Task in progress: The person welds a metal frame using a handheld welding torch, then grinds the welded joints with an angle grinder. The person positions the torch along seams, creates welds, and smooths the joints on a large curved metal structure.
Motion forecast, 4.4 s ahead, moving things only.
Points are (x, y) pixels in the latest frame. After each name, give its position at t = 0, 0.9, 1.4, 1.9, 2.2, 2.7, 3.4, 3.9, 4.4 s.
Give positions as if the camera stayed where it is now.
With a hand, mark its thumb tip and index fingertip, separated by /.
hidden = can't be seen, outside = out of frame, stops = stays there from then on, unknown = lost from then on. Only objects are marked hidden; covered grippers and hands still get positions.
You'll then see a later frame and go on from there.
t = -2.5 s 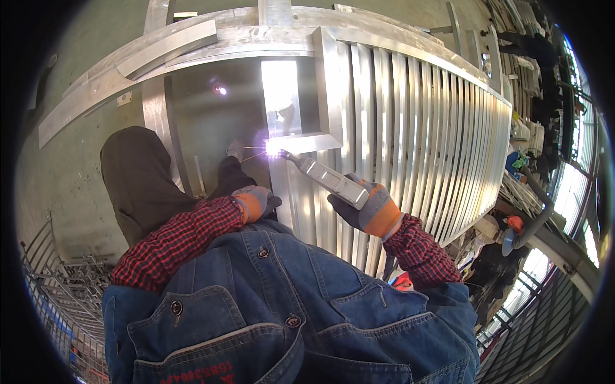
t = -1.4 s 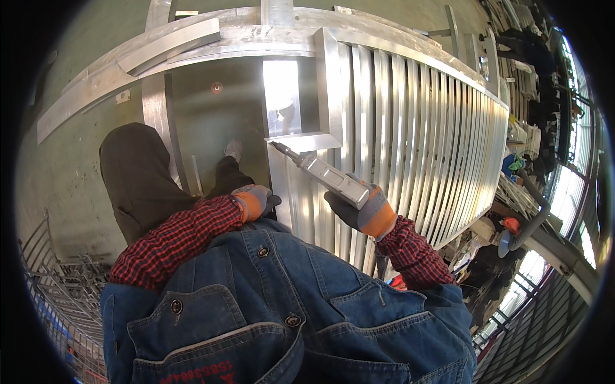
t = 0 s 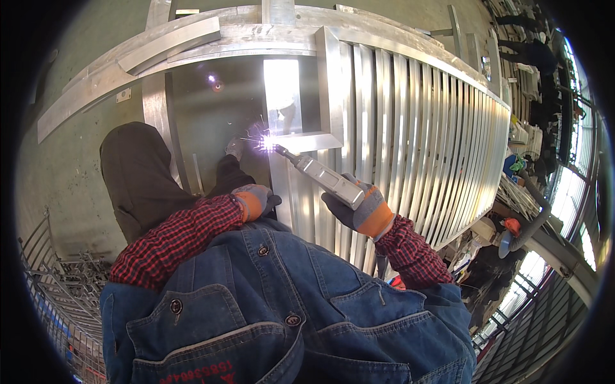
silver handheld welding torch with black hose: (325, 179) (331, 182) (334, 184) (336, 186) (337, 188) (340, 187) (328, 184) stops
right hand: (328, 198)/(327, 188) (334, 201)/(335, 195) (338, 208)/(339, 193) (340, 208)/(341, 201) (341, 207)/(343, 199) (341, 208)/(340, 196) (331, 205)/(333, 192) (332, 203)/(332, 193) (336, 204)/(335, 197)

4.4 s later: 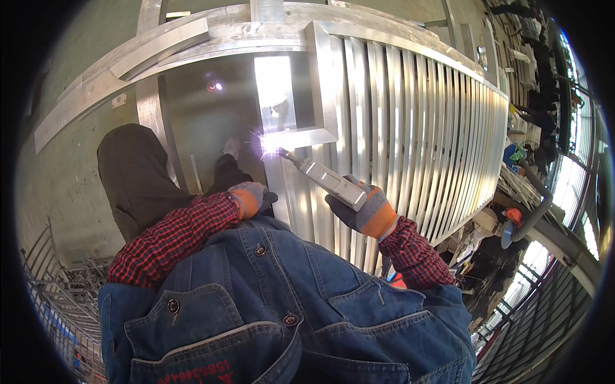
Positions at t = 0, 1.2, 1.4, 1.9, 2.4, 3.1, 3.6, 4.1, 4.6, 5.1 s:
silver handheld welding torch with black hose: (328, 180) (352, 190) (363, 197) (369, 210) (444, 310) (446, 267) hidden (295, 135) (281, 112) (292, 91)
left hand: (276, 198)/(264, 200) (271, 197)/(257, 198) (267, 196)/(250, 199) (265, 210)/(253, 201) (247, 309)/(270, 297) (341, 256)/(298, 274) unknown
right hand: (332, 200)/(331, 192) (347, 215)/(353, 191) (354, 215)/(364, 199) (357, 224)/(375, 212) (427, 318)/(414, 296) (437, 255)/(438, 239) unknown

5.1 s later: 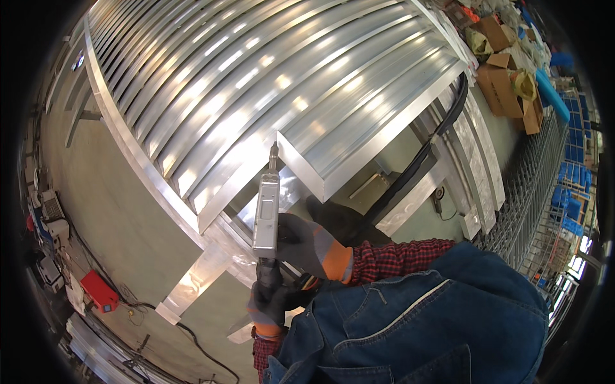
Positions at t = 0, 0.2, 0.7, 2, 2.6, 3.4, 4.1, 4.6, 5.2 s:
silver handheld welding torch with black hose: (267, 211) (260, 209) (257, 205) (255, 202) (254, 203) (254, 209) (254, 215) (253, 220) (254, 224)
left hand: (281, 288)/(271, 278) (278, 286)/(269, 275) (284, 283)/(275, 272) (283, 280)/(275, 269) (286, 283)/(276, 269) (287, 285)/(279, 278) (285, 290)/(276, 282) (284, 294)/(276, 285) (287, 300)/(275, 286)
right hand: (267, 248)/(262, 227) (261, 244)/(258, 226) (261, 239)/(261, 224) (260, 236)/(261, 223) (261, 237)/(264, 222) (262, 243)/(263, 231) (261, 248)/(265, 239) (260, 252)/(264, 246) (261, 260)/(265, 250)

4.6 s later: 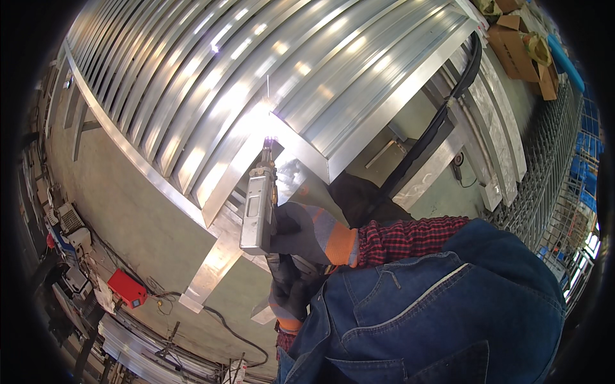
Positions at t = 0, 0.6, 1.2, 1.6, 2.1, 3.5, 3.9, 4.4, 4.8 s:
silver handheld welding torch with black hose: (258, 208) (260, 212) (252, 197) (250, 191) (248, 190) (250, 192) (249, 198) (249, 192) (248, 192)
left hand: (296, 281)/(289, 271) (300, 286)/(288, 271) (291, 274)/(282, 263) (291, 270)/(282, 258) (291, 269)/(284, 260) (290, 272)/(283, 262) (290, 274)/(277, 259) (288, 270)/(281, 258) (291, 270)/(283, 259)
right hand: (264, 245)/(269, 236) (266, 253)/(271, 240) (263, 237)/(264, 216) (259, 229)/(260, 214) (256, 227)/(262, 214) (258, 230)/(263, 220) (258, 235)/(261, 222) (259, 229)/(262, 216) (257, 229)/(261, 217)

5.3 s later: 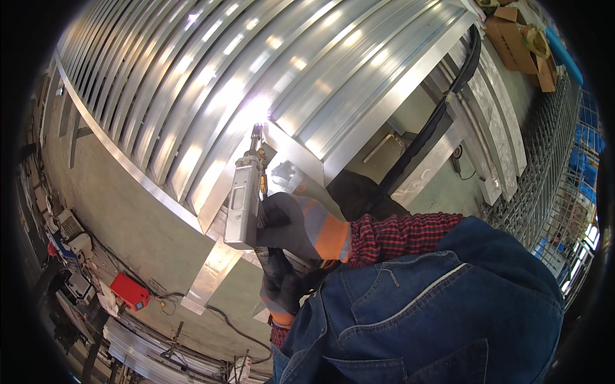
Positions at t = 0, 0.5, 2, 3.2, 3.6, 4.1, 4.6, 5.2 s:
silver handheld welding torch with black hose: (244, 200) (244, 200) (250, 217) (251, 219) (245, 204) stops
left hand: (288, 274)/(282, 264) (289, 274)/(280, 261) (293, 286)/(280, 269) (294, 288)/(278, 271) (289, 277)/(272, 259) stops
right hand: (254, 240)/(258, 226) (254, 237)/(258, 229) (259, 256)/(266, 253) (260, 260)/(263, 239) (255, 247)/(258, 234) (253, 239)/(258, 226) stops

